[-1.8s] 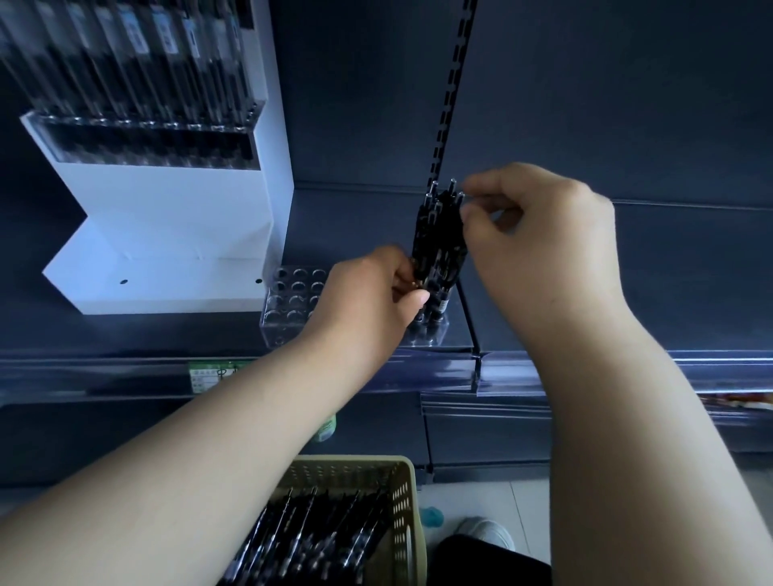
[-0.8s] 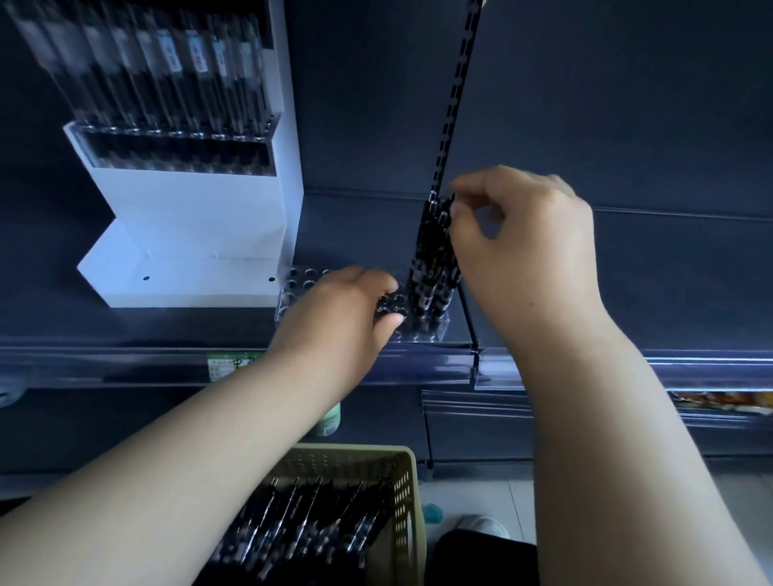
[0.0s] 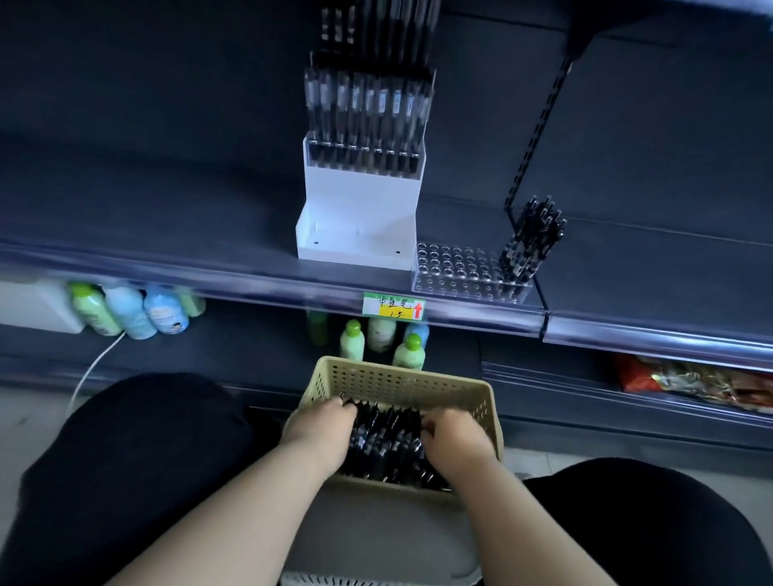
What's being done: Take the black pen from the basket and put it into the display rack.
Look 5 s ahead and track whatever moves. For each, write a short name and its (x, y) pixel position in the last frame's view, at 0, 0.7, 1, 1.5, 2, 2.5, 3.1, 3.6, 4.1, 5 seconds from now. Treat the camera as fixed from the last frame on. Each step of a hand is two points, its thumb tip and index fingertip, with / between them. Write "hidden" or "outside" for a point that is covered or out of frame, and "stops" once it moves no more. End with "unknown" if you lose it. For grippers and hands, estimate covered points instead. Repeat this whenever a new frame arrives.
black retractable pen: hidden hidden (385, 379) (416, 300) (437, 207) (432, 226) (426, 221) (426, 224) (424, 223) (513, 211)
black retractable pen: hidden hidden (418, 408) (483, 328) (568, 149) (539, 178) (515, 208) (513, 207) (502, 227) (524, 227)
left hand: (335, 426)/(349, 412) (361, 452)/(361, 447) (371, 411)/(371, 401) (414, 339)/(418, 311) (446, 241)/(443, 213) (445, 250)/(445, 236) (440, 247)/(441, 231) (437, 249)/(438, 234) (437, 247)/(438, 234) (507, 233)/(514, 220)
right hand: (426, 432)/(424, 431) (416, 461)/(416, 468) (417, 420)/(420, 391) (466, 337)/(469, 332) (550, 150)/(559, 142) (538, 174)/(551, 147) (521, 181)/(529, 166) (518, 182)/(525, 168) (520, 195)/(516, 186) (554, 184)/(547, 176)

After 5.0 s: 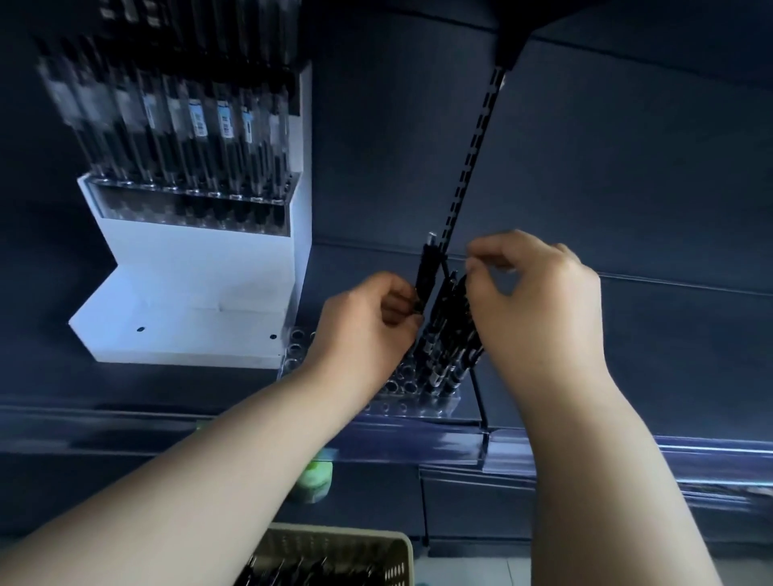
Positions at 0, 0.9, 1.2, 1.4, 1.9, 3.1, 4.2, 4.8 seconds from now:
black retractable pen: (423, 290) (419, 313) hidden hidden hidden hidden hidden hidden
black retractable pen: hidden hidden hidden hidden hidden outside (245, 387) (299, 286)
black retractable pen: hidden hidden hidden hidden hidden outside (326, 435) (395, 304)
left hand: (419, 319)/(421, 308) (392, 339)/(384, 310) (302, 432)/(304, 384) (210, 556)/(231, 502) outside outside (265, 387)/(252, 385) (312, 291)/(299, 283)
right hand: (474, 260)/(464, 245) (483, 279)/(471, 264) (379, 425)/(367, 400) (306, 551)/(296, 501) outside outside (370, 377)/(359, 377) (420, 245)/(424, 254)

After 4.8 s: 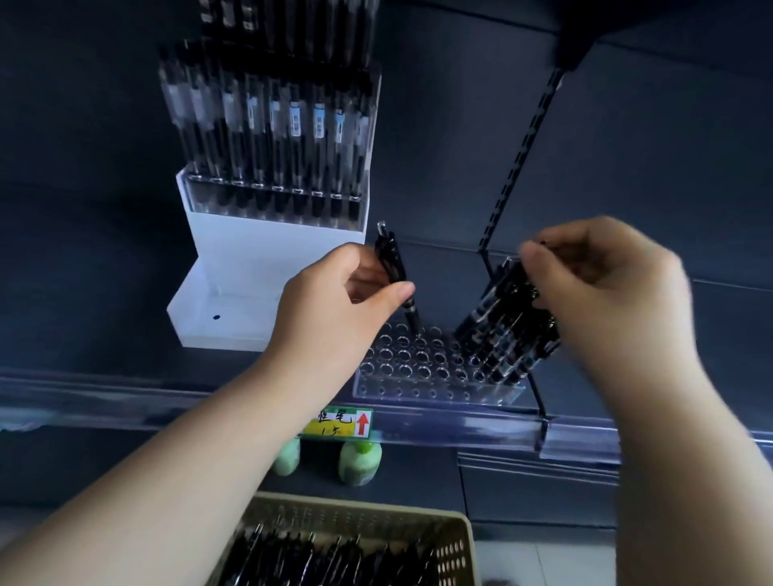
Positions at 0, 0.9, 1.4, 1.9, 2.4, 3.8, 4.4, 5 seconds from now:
black retractable pen: (397, 278) (411, 285) (414, 286) (416, 288) (416, 291) (494, 313) hidden hidden
left hand: (410, 283)/(398, 275) (425, 294)/(413, 282) (428, 293)/(416, 283) (431, 296)/(418, 286) (429, 294)/(415, 284) (509, 349)/(497, 337) (465, 363)/(455, 330) (282, 562)/(306, 523)
right hand: (522, 241)/(529, 250) (518, 258)/(523, 255) (511, 278)/(508, 260) (493, 319)/(489, 303) (526, 307)/(534, 305) (541, 275)/(533, 265) (536, 288)/(526, 272) (372, 568)/(370, 548)

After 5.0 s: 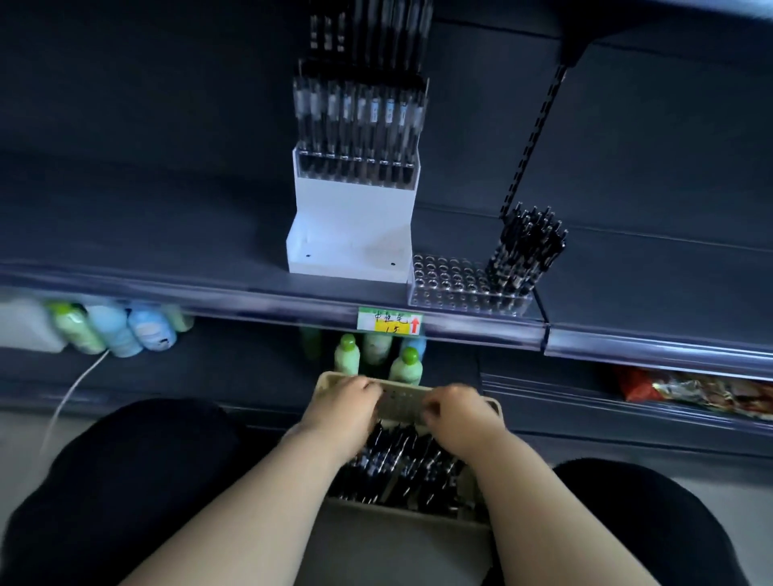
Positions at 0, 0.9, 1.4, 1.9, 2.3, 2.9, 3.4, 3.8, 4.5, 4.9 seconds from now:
black retractable pen: hidden hidden (361, 429) (364, 392) (407, 352) (434, 218) (425, 221) (417, 217) (406, 213) (406, 213)
black retractable pen: hidden hidden (382, 427) (410, 383) (433, 355) (502, 180) (496, 193) (491, 198) (475, 208) (475, 208)
left hand: (365, 406)/(377, 388) (342, 441)/(344, 438) (339, 442)/(340, 442) (370, 401)/(358, 391) (412, 355)/(406, 343) (436, 222)/(442, 201) (428, 225)/(432, 210) (421, 218)/(419, 198) (408, 212)/(404, 196) (407, 208)/(403, 194)
right hand: (425, 409)/(421, 404) (384, 449)/(394, 456) (368, 446)/(381, 448) (395, 385)/(404, 394) (429, 342)/(436, 327) (521, 172)/(520, 157) (511, 188)/(512, 173) (505, 192)/(503, 177) (501, 207)/(496, 191) (485, 212)/(476, 193)

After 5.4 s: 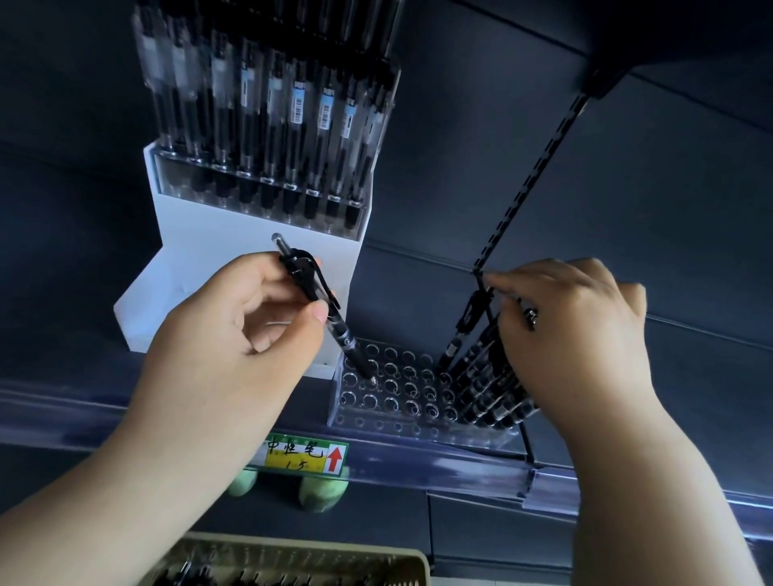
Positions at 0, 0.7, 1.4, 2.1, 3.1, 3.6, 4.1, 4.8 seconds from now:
black retractable pen: (324, 311) (478, 315) (467, 330) hidden hidden hidden hidden hidden
left hand: (327, 307)/(337, 287) (478, 323)/(493, 290) (469, 343)/(485, 319) (397, 410)/(408, 373) outside outside outside outside
right hand: (511, 301)/(485, 284) (535, 297)/(507, 273) (564, 303)/(537, 278) (517, 350)/(491, 323) outside outside outside outside

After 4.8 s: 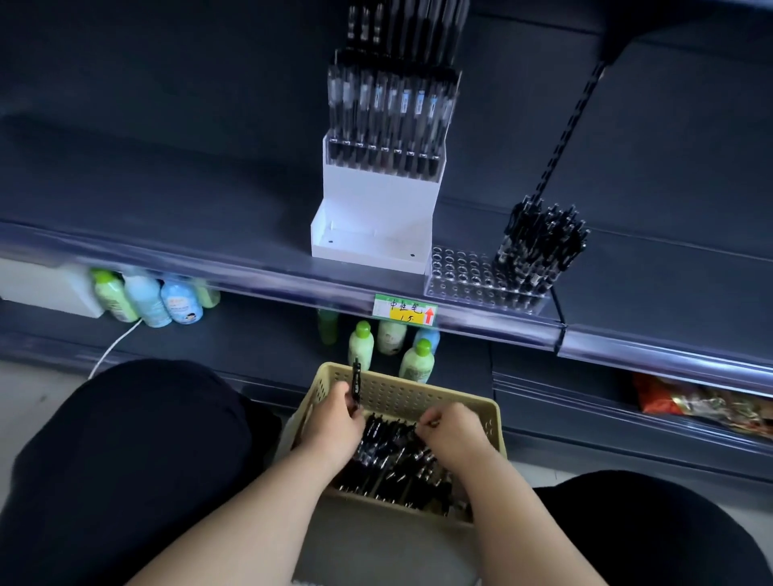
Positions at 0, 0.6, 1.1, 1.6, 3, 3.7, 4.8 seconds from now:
black retractable pen: (356, 391) (367, 384) (395, 361) (410, 308) (461, 211) (473, 219) (511, 250)
black retractable pen: (432, 424) (411, 391) (409, 386) (482, 314) (532, 224) hidden hidden
left hand: (361, 406)/(354, 391) (373, 389)/(368, 379) (405, 376)/(394, 359) (428, 316)/(420, 281) (462, 204)/(463, 159) (482, 215)/(475, 188) (518, 266)/(504, 254)
right hand: (419, 423)/(419, 424) (440, 406)/(436, 402) (410, 418)/(403, 405) (459, 321)/(477, 289) (542, 195)/(539, 186) (528, 214)/(534, 204) (559, 201)/(552, 192)

